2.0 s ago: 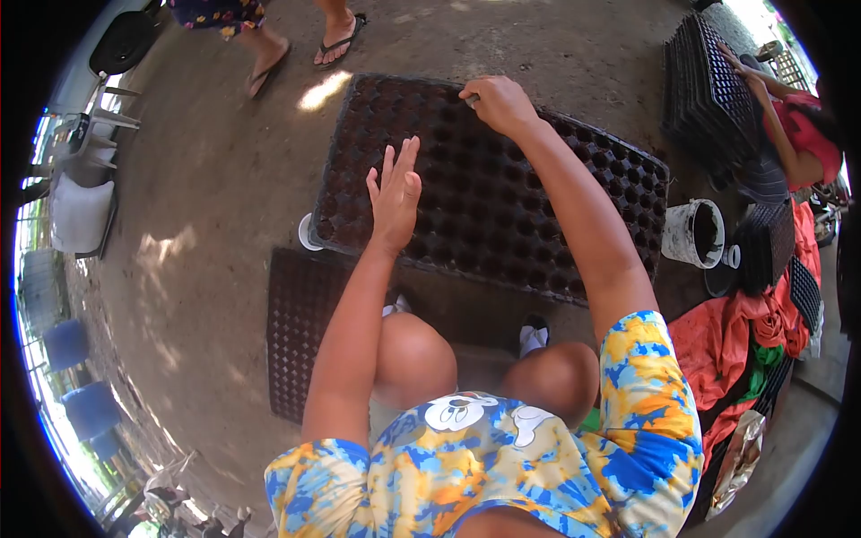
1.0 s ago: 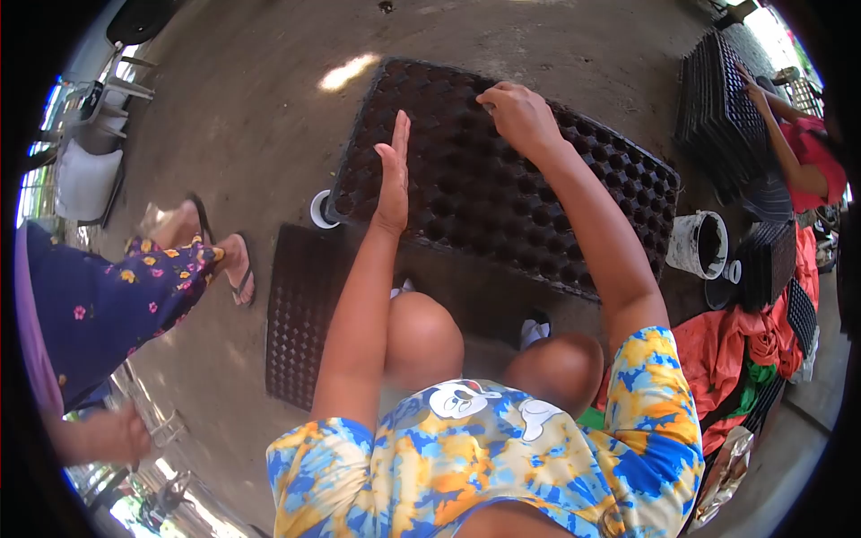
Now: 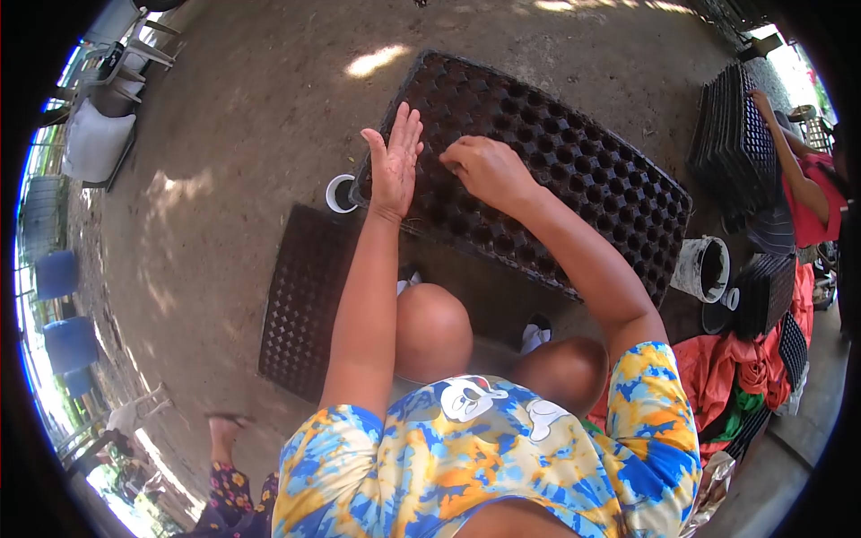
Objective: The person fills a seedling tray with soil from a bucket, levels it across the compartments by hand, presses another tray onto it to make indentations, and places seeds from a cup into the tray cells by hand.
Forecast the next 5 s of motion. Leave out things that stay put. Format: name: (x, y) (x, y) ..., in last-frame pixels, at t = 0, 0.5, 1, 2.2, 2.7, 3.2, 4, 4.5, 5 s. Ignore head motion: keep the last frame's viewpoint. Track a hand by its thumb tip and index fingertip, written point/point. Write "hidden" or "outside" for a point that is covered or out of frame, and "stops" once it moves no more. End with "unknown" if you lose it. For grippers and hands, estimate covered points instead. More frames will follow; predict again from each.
small gray dibber tool: (453, 164) (470, 130) (484, 93) (446, 117) (435, 141) hidden hidden hidden (388, 124)
right hand: (460, 166)/(449, 160) (474, 127)/(467, 122) (490, 90)/(481, 83) (451, 115)/(442, 108) (439, 143)/(429, 138) (423, 185)/(413, 180) (381, 195)/(368, 192) (375, 167)/(366, 163) (390, 126)/(382, 121)

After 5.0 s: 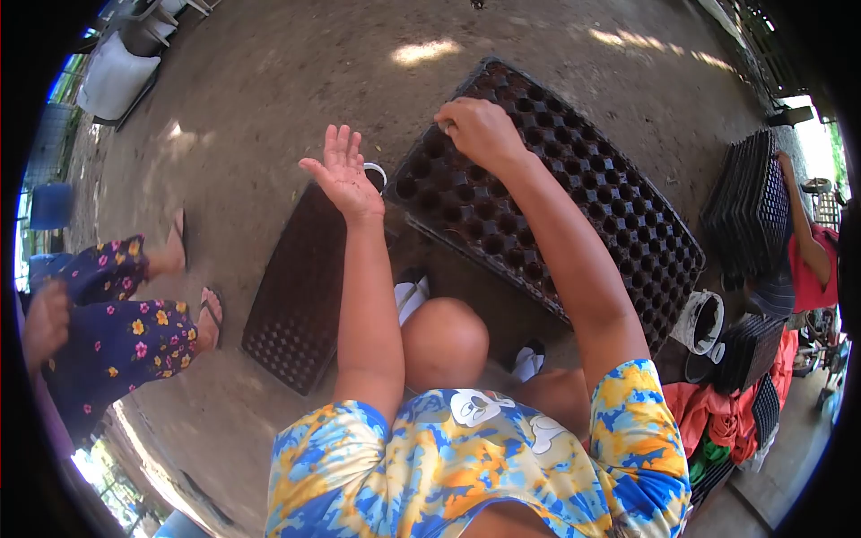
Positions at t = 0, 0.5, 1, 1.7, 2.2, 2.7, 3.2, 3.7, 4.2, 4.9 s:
white plastic seed cup: (374, 178) (374, 178) (374, 178) (374, 178) (374, 175) (375, 175) (374, 175) (373, 178) (372, 178) (386, 102)
small gray dibber tool: (445, 125) (457, 114) (455, 116) (482, 84) (498, 63) (501, 94) (483, 116) hidden hidden hidden
left hand: (295, 165)/(333, 126) (302, 162)/(338, 126) (304, 160)/(341, 126) (336, 157)/(341, 152) (382, 195)/(353, 163) (377, 195)/(353, 161) (374, 193)/(352, 162) (379, 197)/(351, 164) (381, 197)/(350, 165) (361, 119)/(317, 83)
right hand: (447, 128)/(439, 120) (463, 110)/(453, 103) (461, 113)/(453, 106) (489, 81)/(478, 75) (505, 64)/(496, 57) (510, 92)/(499, 87) (492, 117)/(477, 110) (473, 146)/(462, 141) (442, 189)/(440, 185) (618, 356)/(620, 352)

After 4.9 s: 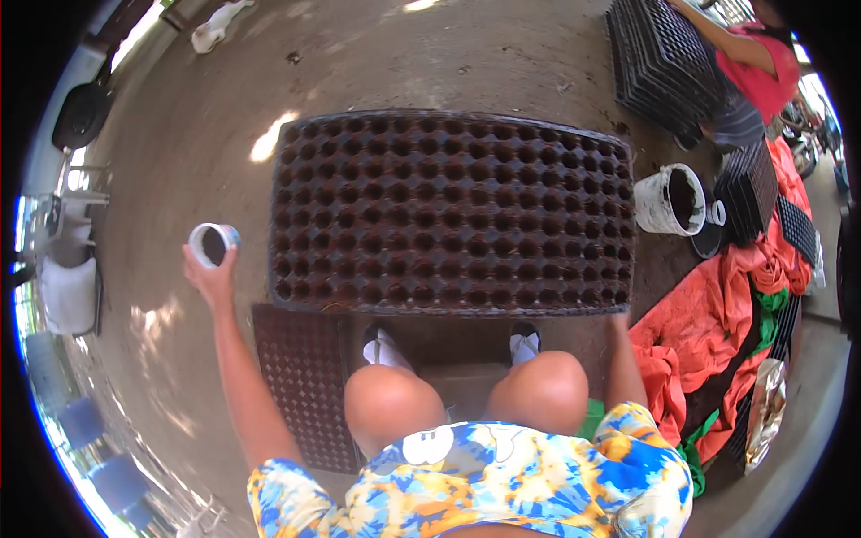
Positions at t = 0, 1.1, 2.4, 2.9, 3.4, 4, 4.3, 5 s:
white plastic seed cup: (214, 245) (596, 202) (601, 197) (620, 215) stops
left hand: (233, 248)/(186, 243) (593, 247)/(596, 151) (593, 242)/(565, 163) (609, 257)/(591, 177) (603, 249)/(584, 168) stops
right hand: (610, 290)/(611, 284) (616, 205)/(609, 182) (635, 151)/(632, 144) (612, 209)/(610, 199) (630, 157)/(625, 149) (631, 174)/(625, 164) (644, 186)/(640, 181) (635, 194)/(631, 186)

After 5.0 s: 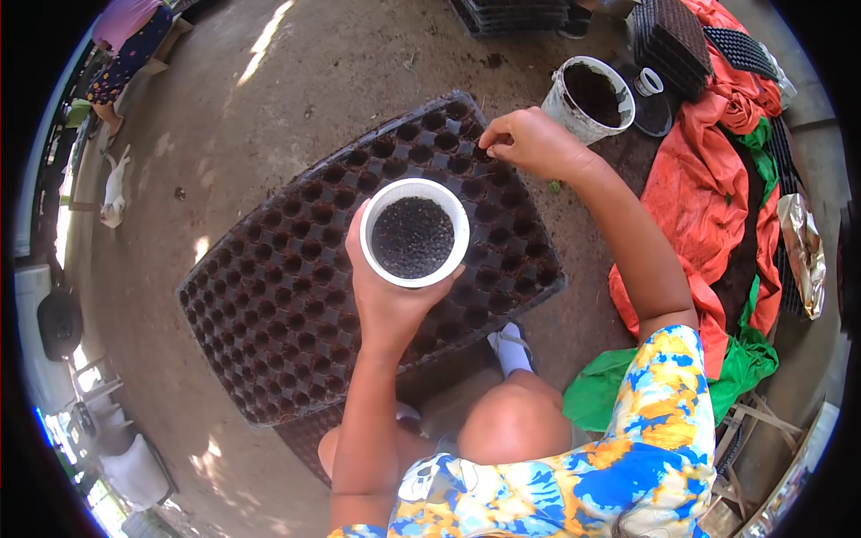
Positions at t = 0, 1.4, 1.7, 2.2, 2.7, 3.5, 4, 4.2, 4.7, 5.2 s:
white plastic seed cup: (414, 234) (422, 237) (450, 248) (423, 239) (420, 237) (438, 243) (443, 244) (429, 242) (469, 260) (466, 265)
left hand: (459, 271)/(373, 203) (464, 275)/(381, 203) (489, 284)/(412, 206) (467, 278)/(382, 205) (464, 275)/(378, 204) (479, 285)/(399, 206) (481, 286)/(402, 209) (469, 281)/(387, 207) (510, 301)/(440, 215) (510, 302)/(435, 216)
right hand: (494, 151)/(486, 142) (511, 169)/(499, 159) (481, 233)/(470, 220) (512, 193)/(501, 184) (524, 197)/(515, 187) (515, 216)/(508, 206) (524, 218)/(520, 210) (533, 227)/(526, 219) (495, 273)/(485, 259) (490, 262)/(481, 252)

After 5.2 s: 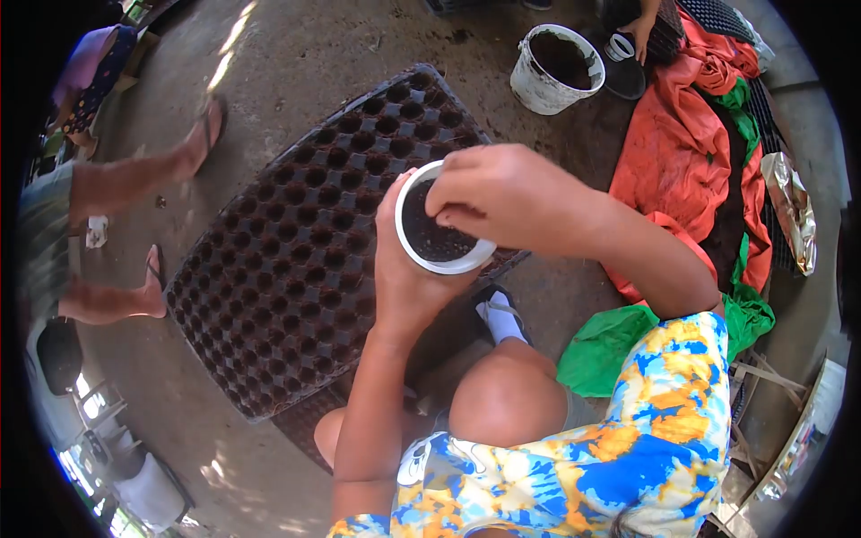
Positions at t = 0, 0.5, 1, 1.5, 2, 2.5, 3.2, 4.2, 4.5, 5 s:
white plastic seed cup: (439, 221) (379, 208) (386, 207) (434, 230) (433, 235) (409, 221) (370, 213) (334, 204) (335, 204) (401, 223)
left hand: (487, 256)/(402, 175) (432, 244)/(333, 178) (439, 246)/(344, 177) (489, 267)/(407, 184) (490, 270)/(403, 183) (456, 261)/(360, 188) (425, 247)/(328, 186) (388, 230)/(295, 180) (390, 231)/(295, 182) (458, 248)/(370, 173)
right hand: (461, 214)/(451, 205) (519, 210)/(513, 201) (533, 223)/(527, 216) (460, 238)/(438, 224) (449, 228)/(436, 222) (534, 209)/(527, 199) (450, 166)/(442, 156) (475, 190)/(470, 184) (476, 190)/(471, 184) (408, 212)/(399, 205)

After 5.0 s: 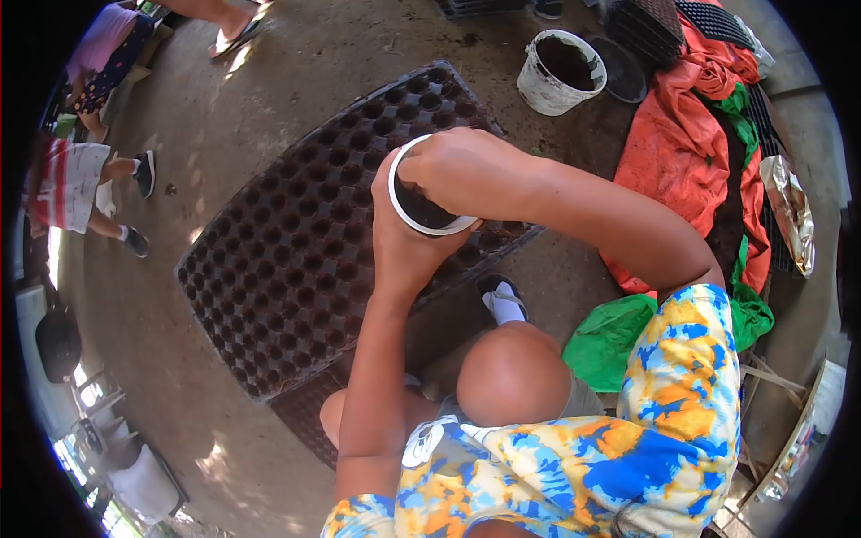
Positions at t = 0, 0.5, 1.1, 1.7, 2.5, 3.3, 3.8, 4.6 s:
white plastic seed cup: (425, 195) (376, 171) (367, 178) (432, 201) (387, 178) (459, 209) (403, 181) (384, 178)
left hand: (476, 222)/(399, 149) (424, 202)/(339, 149) (417, 208)/(330, 153) (480, 230)/(401, 158) (437, 210)/(350, 152) (502, 243)/(440, 164) (448, 217)/(370, 155) (431, 210)/(349, 155)
right hand: (430, 187)/(422, 181) (481, 157)/(470, 150) (505, 195)/(493, 187) (451, 196)/(445, 188) (503, 199)/(502, 197) (472, 219)/(460, 205) (514, 217)/(509, 209) (494, 170)/(498, 165)

